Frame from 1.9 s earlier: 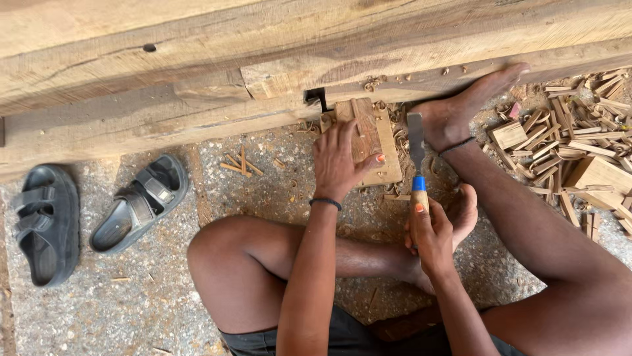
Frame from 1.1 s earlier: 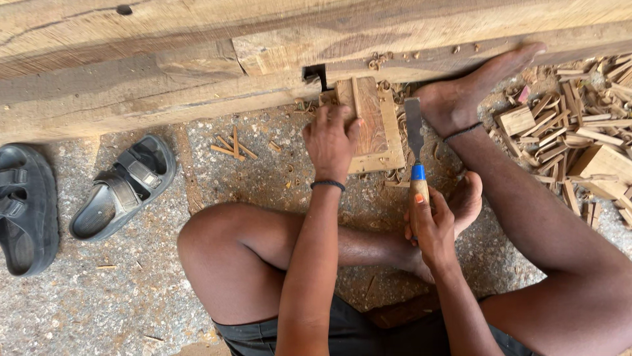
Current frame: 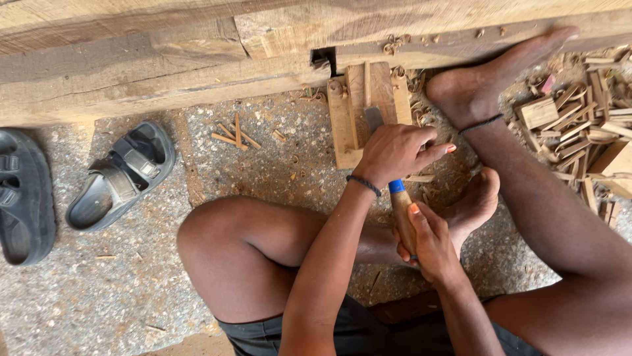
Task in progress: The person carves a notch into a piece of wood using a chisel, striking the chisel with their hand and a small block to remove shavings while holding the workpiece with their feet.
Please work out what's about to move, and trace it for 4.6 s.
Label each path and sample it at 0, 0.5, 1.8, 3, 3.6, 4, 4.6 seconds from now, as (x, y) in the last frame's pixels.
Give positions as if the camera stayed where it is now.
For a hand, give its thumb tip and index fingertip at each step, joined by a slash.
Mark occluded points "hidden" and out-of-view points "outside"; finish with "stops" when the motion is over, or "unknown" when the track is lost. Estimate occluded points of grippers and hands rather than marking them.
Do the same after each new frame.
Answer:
chisel with wooden handle and blue collar: (396, 186) (387, 171) (409, 184) (401, 187) (395, 173) (388, 165) (391, 134)
left hand: (451, 150)/(422, 152) (447, 140)/(409, 147) (468, 156)/(444, 154) (451, 146)/(426, 150) (442, 123)/(424, 131) (437, 123)/(419, 130) (450, 94)/(431, 91)
right hand: (414, 204)/(399, 220) (399, 193)/(385, 196) (421, 201)/(406, 215) (415, 207)/(400, 215) (405, 189)/(396, 194) (394, 182)/(384, 191) (399, 158)/(387, 165)

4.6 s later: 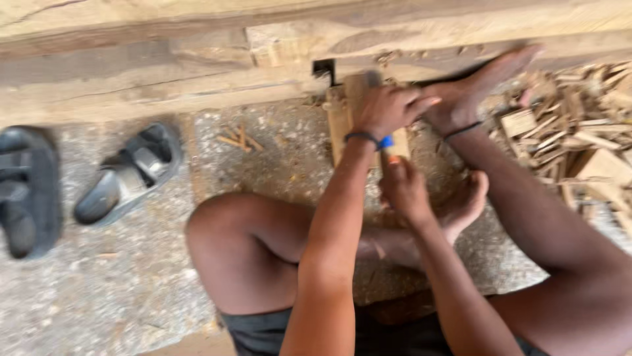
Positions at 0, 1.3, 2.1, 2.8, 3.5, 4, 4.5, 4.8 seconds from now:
chisel with wooden handle and blue collar: (386, 142) (400, 169) (391, 184) (385, 162) (378, 140) (457, 131) (413, 171) (433, 172)
dark brown wooden block: (362, 102) (362, 102) (362, 102) (362, 102) (362, 102) (372, 122) (371, 120) (374, 116)
left hand: (436, 107)/(420, 106) (446, 132)/(422, 140) (430, 143)/(418, 146) (427, 123)/(403, 131) (423, 104)/(402, 106) (371, 116)/(360, 98) (372, 123)/(356, 101) (367, 118)/(352, 99)
right hand: (393, 163)/(383, 171) (412, 185)/(398, 193) (405, 198)/(394, 216) (392, 171)/(386, 190) (381, 152)/(372, 166) (462, 154)/(442, 158) (418, 190)/(415, 194) (434, 196)/(430, 192)

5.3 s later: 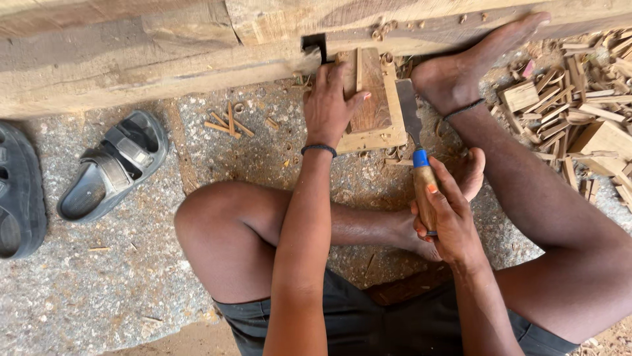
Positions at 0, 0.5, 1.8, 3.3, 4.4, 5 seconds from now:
chisel with wooden handle and blue collar: (421, 158) (399, 159) (385, 149) (390, 122) (437, 180) (394, 162)
left hand: (368, 93)/(343, 63) (435, 122)/(429, 96) (439, 115)/(408, 120) (442, 84)/(413, 90) (489, 155)/(474, 151) (442, 125)/(416, 134)
right hand: (431, 184)/(431, 159) (416, 184)/(412, 161) (393, 172)/(393, 148) (403, 141)/(400, 118) (438, 206)/(452, 183) (409, 182)/(402, 167)

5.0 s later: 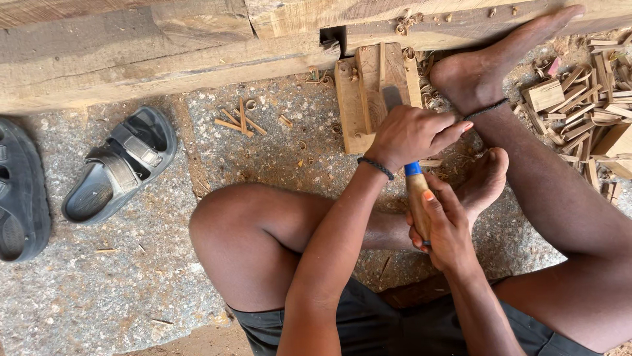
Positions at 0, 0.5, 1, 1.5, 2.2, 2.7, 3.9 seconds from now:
chisel with wooden handle and blue collar: (413, 169) (411, 168) (404, 158) (392, 112) (493, 114) (461, 130) (414, 169)
dark brown wooden block: (385, 87) (385, 87) (385, 87) (385, 87) (393, 88) (385, 89) (398, 73)
left hand: (466, 132)/(436, 139) (462, 128)/(434, 136) (456, 121)/(424, 126) (447, 75)/(413, 75) (382, 84)/(369, 65) (375, 96)/(361, 74) (465, 141)/(429, 140)
right hand: (429, 192)/(421, 175) (427, 190)/(418, 176) (413, 180)/(407, 171) (400, 126)/(398, 118) (497, 143)/(488, 132) (471, 156)/(460, 146) (435, 189)/(420, 177)

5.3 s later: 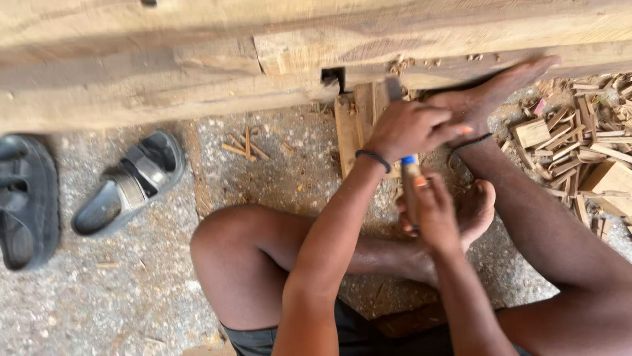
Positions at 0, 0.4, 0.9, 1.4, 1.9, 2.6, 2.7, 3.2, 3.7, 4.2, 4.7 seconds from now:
chisel with wooden handle and blue collar: (408, 159) (415, 187) (403, 188) (391, 175) (388, 133) (403, 183) (398, 186) (393, 166) (381, 145) (472, 130) (444, 157)
left hand: (461, 133)/(436, 130) (471, 164)/(440, 164) (454, 161)/(425, 168) (440, 144)/(411, 149) (439, 103)/(411, 106) (454, 150)/(427, 154) (449, 148)/(423, 154) (439, 134)/(410, 139) (429, 111)/(401, 118) (383, 121)/(368, 108) (373, 121)/(368, 101)
right hand: (419, 181)/(413, 170) (431, 206)/(421, 197) (420, 209)/(409, 201) (398, 188)/(391, 181) (398, 156)/(392, 151) (417, 205)/(409, 201) (414, 205)/(405, 201) (404, 189)/(400, 181) (388, 162)/(383, 162) (478, 166)/(459, 166) (452, 183)/(439, 186)

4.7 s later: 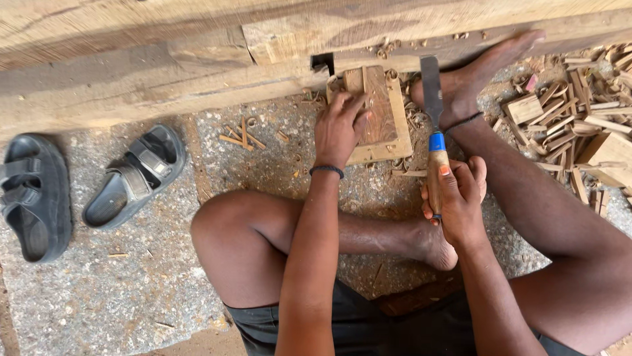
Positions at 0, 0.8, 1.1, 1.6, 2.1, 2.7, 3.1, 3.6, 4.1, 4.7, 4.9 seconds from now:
chisel with wooden handle and blue collar: (436, 142) (405, 177) (394, 175) (390, 167) (382, 139) (416, 152) (402, 173) (395, 164) (390, 151) (384, 129) (389, 132)
dark brown wooden block: (372, 105) (362, 95) stops
left hand: (370, 115)/(364, 96) (446, 150)/(434, 137) (424, 132)/(420, 130) (424, 119)/(417, 118) (423, 84)/(415, 87) (470, 124)/(448, 128) (450, 147)/(428, 148) (447, 130)/(423, 138) (443, 121)/(411, 128) (440, 99)/(417, 99) (443, 98)/(431, 86)
right hand: (446, 167)/(434, 172) (417, 195)/(408, 200) (406, 194)/(398, 199) (392, 185)/(391, 191) (380, 150)/(382, 161) (422, 167)/(418, 177) (411, 190)/(407, 197) (400, 181)/(399, 191) (391, 169)/(392, 180) (384, 150)/(390, 162) (394, 149)/(391, 158)

